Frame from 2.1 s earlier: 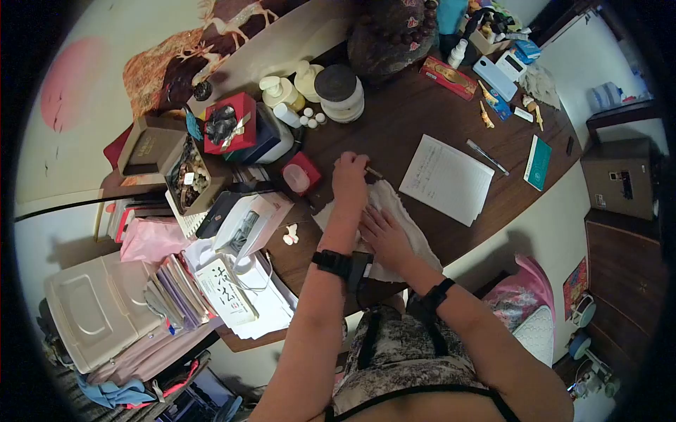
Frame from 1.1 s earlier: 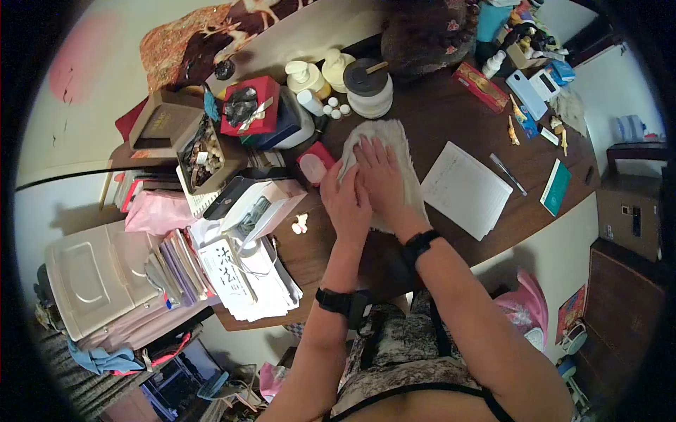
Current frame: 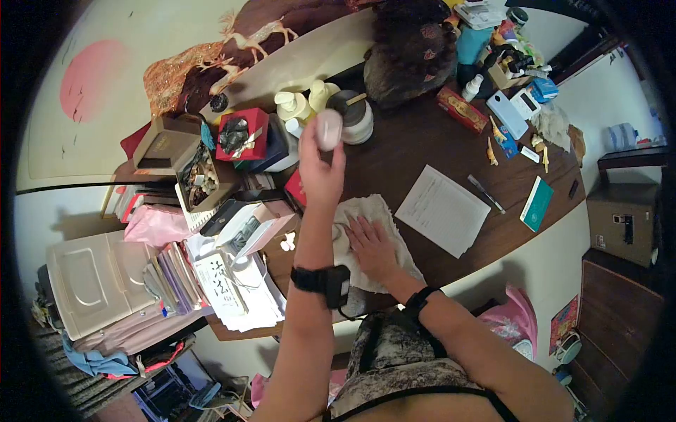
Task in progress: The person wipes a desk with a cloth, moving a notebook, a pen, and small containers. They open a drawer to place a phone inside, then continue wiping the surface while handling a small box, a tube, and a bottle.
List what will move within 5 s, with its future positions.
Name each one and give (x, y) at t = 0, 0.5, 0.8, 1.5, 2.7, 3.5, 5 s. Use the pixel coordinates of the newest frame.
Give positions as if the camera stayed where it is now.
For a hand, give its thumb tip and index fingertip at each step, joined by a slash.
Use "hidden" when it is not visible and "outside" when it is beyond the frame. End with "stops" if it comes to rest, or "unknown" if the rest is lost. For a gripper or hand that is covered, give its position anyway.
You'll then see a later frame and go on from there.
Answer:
white cloth: (370, 243) (370, 230) (359, 209) (366, 239) (334, 193) (341, 194) (356, 199)
pink oval case: (328, 129) (343, 100) stops
small red box: (297, 188) (297, 188) (297, 188) (296, 190) (304, 226) (304, 201) (301, 180)
left hand: (338, 143)/(313, 119) (339, 179)/(316, 159) (313, 224)/(301, 211) (320, 193)/(284, 186) (327, 235)/(286, 219) (324, 212)/(283, 197) (383, 147)/(349, 124)
right hand: (355, 251)/(349, 228) (353, 232)/(348, 210) (347, 208)/(342, 186) (350, 245)/(344, 223) (309, 198)/(298, 179) (326, 214)/(309, 197) (347, 207)/(342, 181)

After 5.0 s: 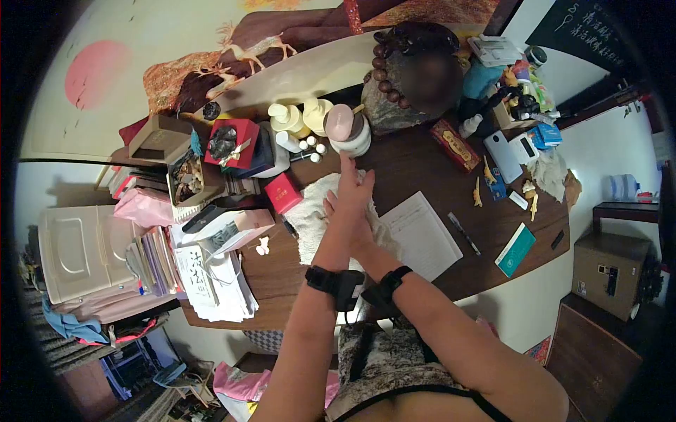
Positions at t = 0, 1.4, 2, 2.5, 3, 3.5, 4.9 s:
white cloth: (333, 219) (343, 205) (365, 187) (351, 249) (345, 265) (358, 279) (384, 226)
white notebook: (420, 236) (420, 236) (420, 236) (420, 236) (422, 228) (383, 225) (323, 304)
left hand: (367, 174)/(337, 145) (303, 211)/(282, 198) (334, 214)/(331, 200) (341, 234)/(343, 220) (435, 254)/(436, 227) (422, 248)/(411, 217) (292, 275)/(292, 274)
right hand: (323, 226)/(322, 199) (336, 204)/(338, 180) (359, 173)/(371, 151) (337, 257)/(341, 233) (338, 284)/(329, 260) (352, 306)/(341, 288) (371, 220)/(375, 196)

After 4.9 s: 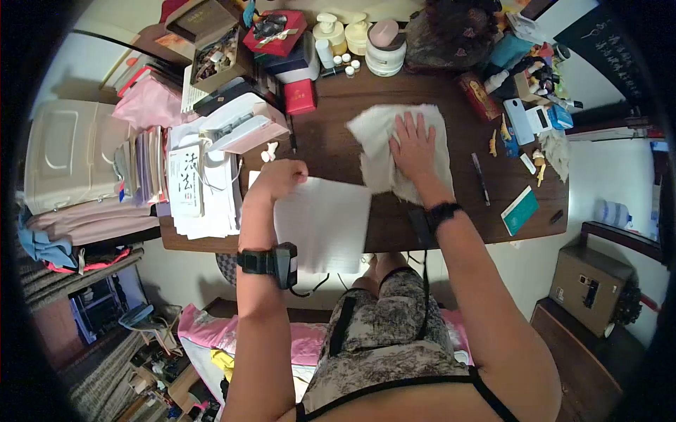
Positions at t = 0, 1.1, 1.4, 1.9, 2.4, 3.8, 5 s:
white cloth: (404, 148) (423, 112) (421, 111) (411, 197) (435, 186) (464, 190) (466, 193)
white notebook: (322, 225) (299, 211) stops
yellow dried chicken foot: (493, 143) (493, 143) (493, 143) (493, 143) (493, 143) (499, 130) hidden
left hand: (300, 178)/(299, 177) (365, 206)/(364, 190) (373, 217)/(375, 201) (386, 221)/(389, 208) (433, 229)/(437, 218) (502, 140)/(493, 129) (537, 174)/(533, 171)
right hand: (392, 140)/(400, 117) (418, 95)/(428, 81) (412, 95)/(416, 78) (387, 194)/(394, 171) (413, 176)/(417, 156) (441, 196)/(435, 181) (439, 206)/(433, 183)

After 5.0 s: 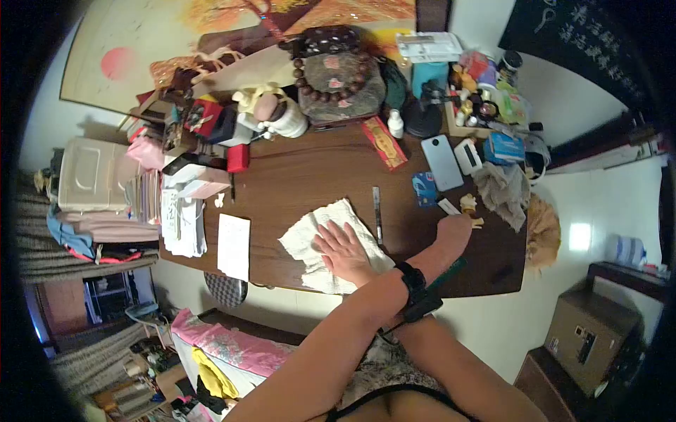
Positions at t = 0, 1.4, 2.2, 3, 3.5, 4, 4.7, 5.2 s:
white cloth: (333, 248) (293, 218) (297, 210) (297, 210) (297, 210) (297, 210) (308, 211) (308, 219)
yellow dried chicken foot: hidden (238, 244) (181, 225) (153, 140) (154, 141) (154, 141) hidden hidden
left hand: (464, 224)/(462, 221) (246, 251)/(250, 251) (177, 216)/(188, 216) (161, 141)/(157, 143) (163, 142)/(153, 126) (179, 171)/(176, 163) (312, 234)/(298, 215) (321, 228)/(304, 210)
right hand: (324, 256)/(317, 236) (293, 212)/(299, 193) (181, 217)/(184, 210) (158, 140)/(166, 134) (165, 132)/(171, 128) (187, 155)/(186, 152) (318, 210)/(320, 201) (321, 229)/(312, 210)

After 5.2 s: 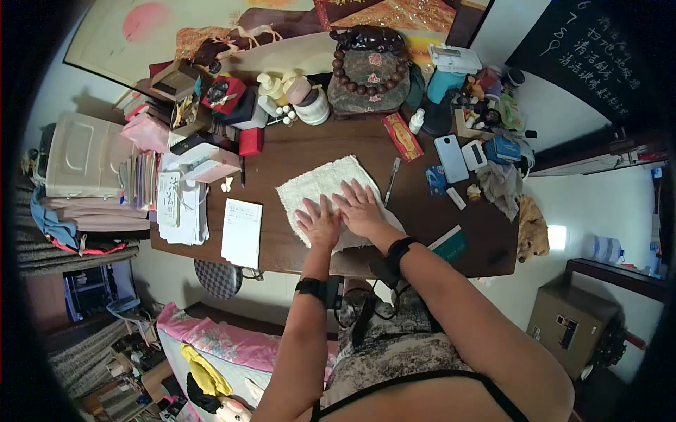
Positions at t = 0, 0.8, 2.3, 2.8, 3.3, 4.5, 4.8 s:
white cloth: (333, 203) (320, 177) (320, 190) (315, 177) (313, 173) (323, 175) (323, 195)
left hand: (339, 213)/(323, 195) (364, 208)/(356, 186) (330, 219)/(317, 203) (323, 195)/(312, 178) (319, 191)/(310, 173) (322, 189)/(317, 171) (322, 213)/(316, 194)
right hand: (342, 214)/(334, 195) (366, 208)/(365, 192) (329, 207)/(325, 187) unknown

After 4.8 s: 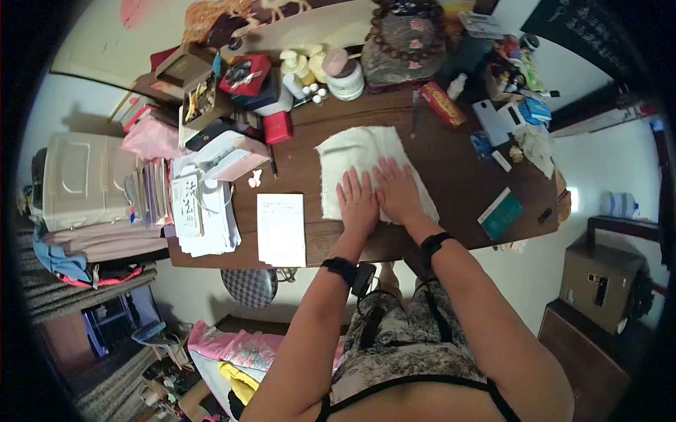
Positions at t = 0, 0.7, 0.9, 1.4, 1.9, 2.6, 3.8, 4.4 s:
white cloth: (370, 174) (389, 200) (399, 194) (416, 177) (416, 184) stops
light blue phone: (490, 122) (490, 122) (490, 122) (490, 122) (488, 118) (491, 131) (508, 262) (505, 276)
wooden desk drawer: hidden hidden hidden hidden hidden hidden (482, 239) (486, 268)
left hand: (374, 193)/(364, 172) (400, 228)/(391, 203) (410, 230)/(401, 204) (427, 215)/(421, 194) (482, 202)/(479, 192) (508, 221)/(505, 219) (485, 247)/(480, 231) (488, 286)/(484, 274)
right hand: (379, 190)/(376, 168) (407, 228)/(404, 205) (418, 220)/(417, 198) (436, 189)/(436, 173) (489, 138)/(499, 124) (494, 146)/(504, 130) (510, 277)/(511, 261) (509, 296)/(514, 272)

